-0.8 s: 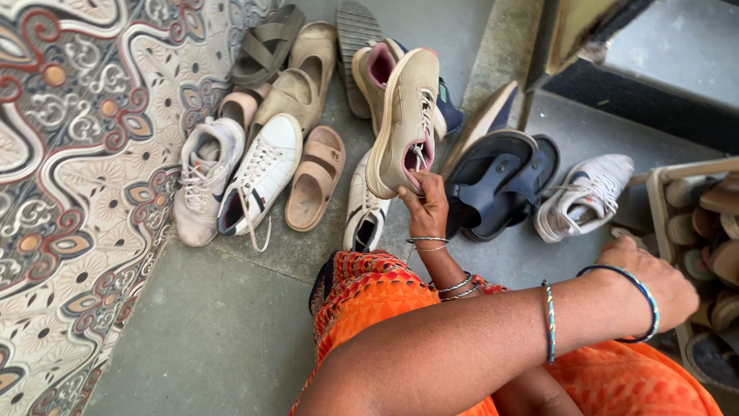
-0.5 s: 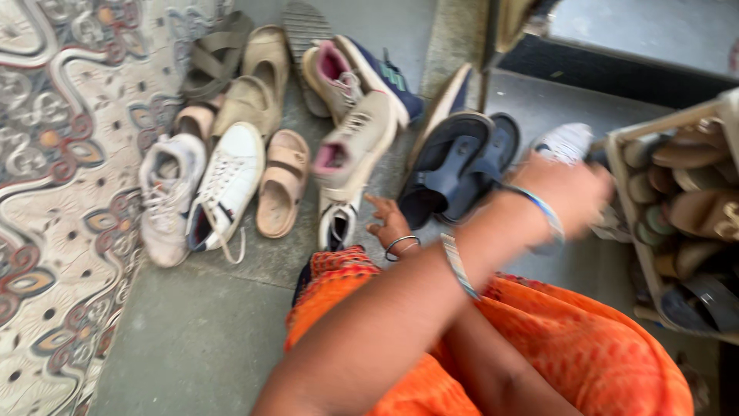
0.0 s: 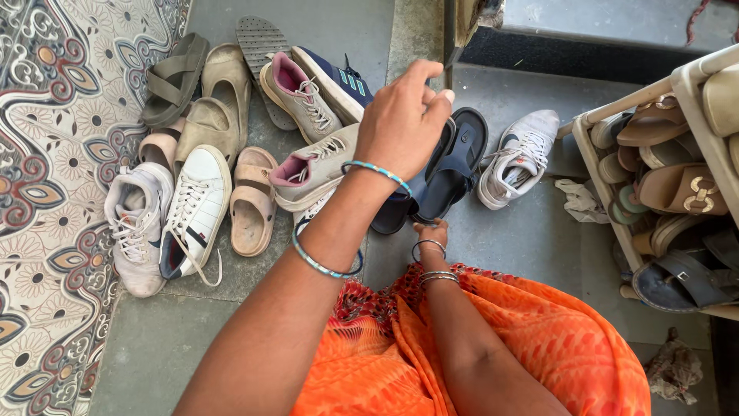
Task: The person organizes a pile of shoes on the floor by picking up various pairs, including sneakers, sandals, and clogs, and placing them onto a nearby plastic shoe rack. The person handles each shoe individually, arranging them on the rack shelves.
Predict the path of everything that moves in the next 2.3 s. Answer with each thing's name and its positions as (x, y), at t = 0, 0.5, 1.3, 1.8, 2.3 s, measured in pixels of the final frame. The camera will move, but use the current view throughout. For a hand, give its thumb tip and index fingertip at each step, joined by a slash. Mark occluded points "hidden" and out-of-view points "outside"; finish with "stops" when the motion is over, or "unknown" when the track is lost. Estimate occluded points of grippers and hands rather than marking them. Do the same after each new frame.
dark navy thong sandal: (411, 185) (400, 168) (386, 147) stops
white sneaker with dark lining: (312, 215) (312, 215) (312, 215) (354, 224) (401, 235)
left hand: (448, 95)/(437, 71) (408, 79)/(400, 60) (405, 91)/(396, 73) (369, 94)/(364, 73) (421, 104)/(411, 88)
right hand: (412, 224)/(433, 218) (417, 194)/(411, 198) (337, 249)/(338, 237) (331, 263)/(329, 249) (380, 202)/(376, 200)

